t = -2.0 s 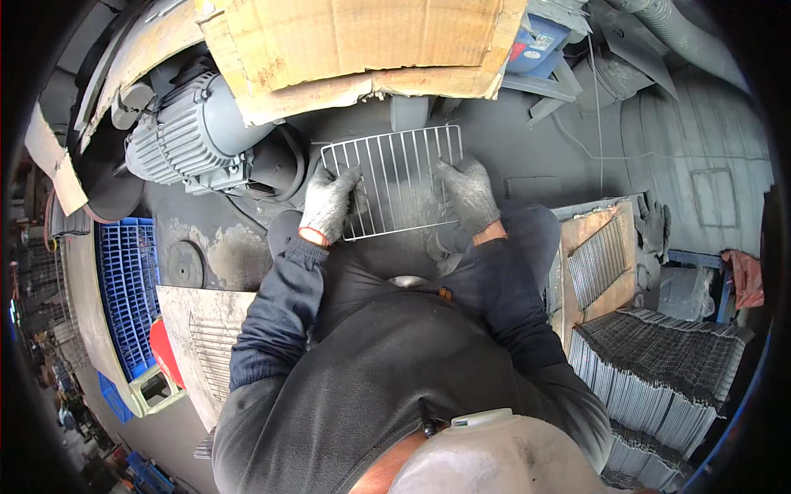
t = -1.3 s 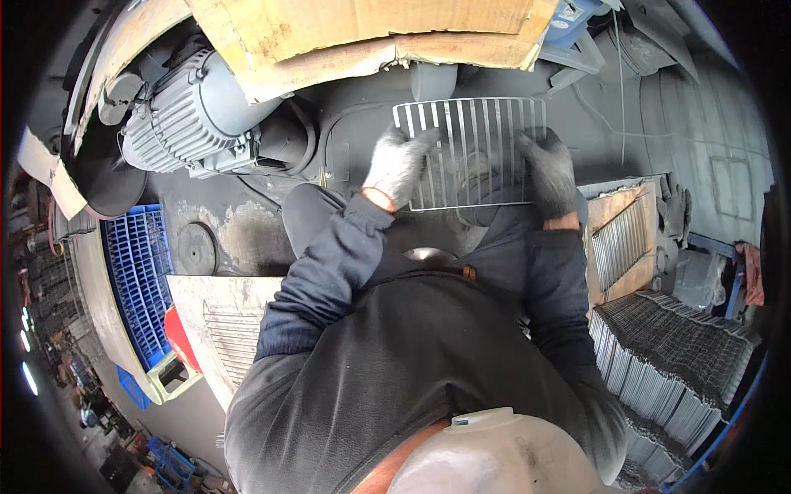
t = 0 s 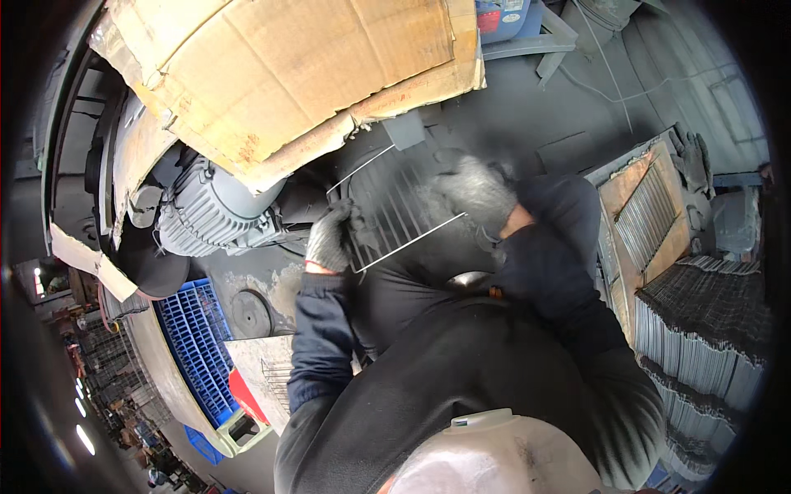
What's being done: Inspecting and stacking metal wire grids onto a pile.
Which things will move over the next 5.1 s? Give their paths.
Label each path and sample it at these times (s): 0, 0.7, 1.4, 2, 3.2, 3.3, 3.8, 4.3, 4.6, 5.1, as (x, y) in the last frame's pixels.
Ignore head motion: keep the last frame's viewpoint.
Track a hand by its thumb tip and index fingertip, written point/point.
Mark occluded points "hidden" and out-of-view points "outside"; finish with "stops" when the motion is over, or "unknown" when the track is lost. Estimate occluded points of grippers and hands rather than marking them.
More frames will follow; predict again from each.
metal wire grid: (395, 205) (344, 246) (396, 256) (445, 174) (550, 238) (603, 196) (649, 216) (653, 209) (643, 216) (643, 216)
left hand: (346, 206)/(353, 201) (300, 260)/(302, 254) (344, 271)/(331, 265) (403, 175)/(395, 177) (478, 226)/(474, 211) (456, 222)/(449, 206) (398, 269)/(396, 261) (352, 295)/(349, 283) (262, 386)/(256, 384) (280, 467)/(266, 482)
right hand: (434, 185)/(434, 169) (387, 222)/(385, 207) (459, 221)/(454, 203) (480, 145)/(478, 143) (612, 228)/(607, 193) (665, 232)/(672, 206) (651, 235)/(653, 212) (616, 225)/(632, 207) (618, 225)/(632, 210) (621, 187)/(629, 170)

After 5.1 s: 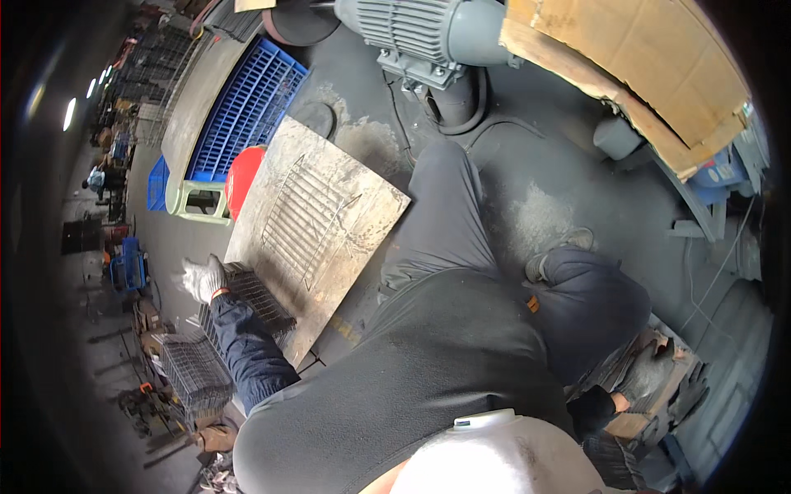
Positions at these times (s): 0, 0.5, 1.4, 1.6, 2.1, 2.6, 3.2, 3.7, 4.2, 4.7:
metal wire grid: (304, 222) (315, 203) (596, 205) (584, 194) (590, 203) (595, 210) (581, 197) (592, 211) (602, 228) (502, 145)
left hand: (207, 256)/(182, 257) (279, 179)/(280, 186) (571, 173)/(566, 175) (556, 163)/(551, 164) (567, 166)/(558, 171) (575, 168)/(565, 173) (558, 160)/(547, 166) (572, 169)/(568, 173) (590, 181)/(588, 187) (460, 124)/(455, 127)
right hand: (657, 342)/(669, 341) (671, 311)/(686, 305) (641, 225)/(638, 217) (633, 204)/(628, 201) (634, 218)/(634, 212) (639, 227)/(641, 220) (636, 210)/(640, 203) (641, 229)/(641, 217) (647, 238)/(652, 223) (572, 157)/(588, 154)

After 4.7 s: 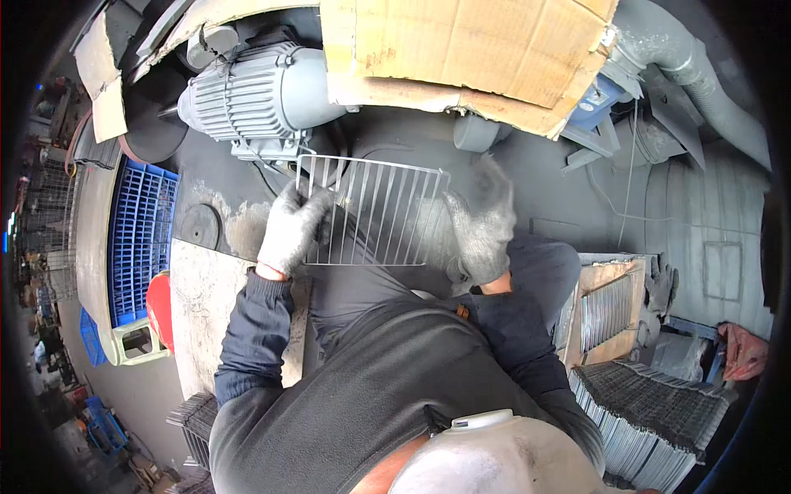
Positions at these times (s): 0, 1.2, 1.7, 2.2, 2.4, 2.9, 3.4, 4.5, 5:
metal wire grid: (368, 211) (462, 197) (456, 198) (454, 192) (435, 190) (411, 185) (527, 235) (469, 181) (439, 197)
left hand: (329, 194)/(326, 197) (430, 181)/(423, 188) (424, 185)/(418, 186) (416, 174)/(419, 174) (397, 169)/(399, 170) (365, 169)/(368, 168) (492, 219)/(487, 210) (435, 163)/(423, 163) (389, 177)/(384, 178)
right hand: (441, 179)/(456, 167) (504, 194)/(500, 194) (500, 192)/(497, 191) (504, 192)/(499, 185) (481, 194)/(477, 193) (461, 179)/(456, 176) (574, 257)/(577, 240) (503, 179)/(502, 182) (472, 186)/(471, 188)

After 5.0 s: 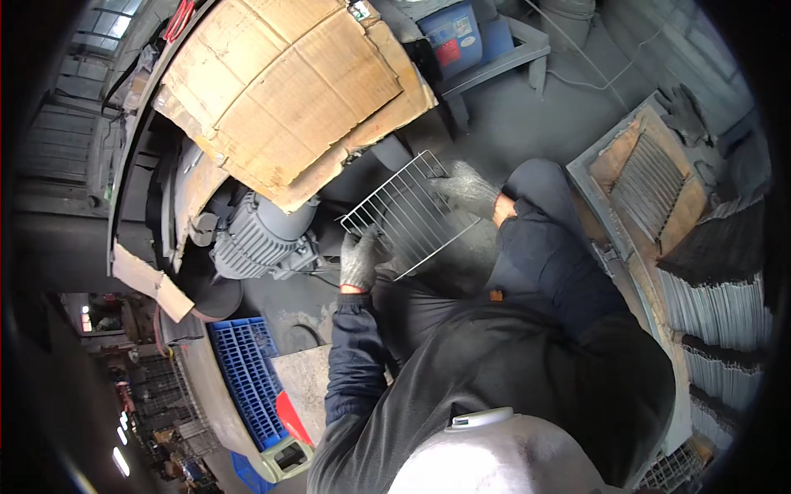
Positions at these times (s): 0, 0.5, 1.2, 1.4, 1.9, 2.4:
metal wire grid: (410, 215) (651, 122) (653, 173) stops
left hand: (372, 227)/(373, 230) (422, 221)/(426, 220) (435, 249)/(440, 249) stops
right hand: (430, 186)/(435, 187) (670, 173)/(673, 155) (646, 195)/(642, 174) (641, 194)/(640, 175) (624, 197)/(630, 180) (616, 199)/(625, 179)

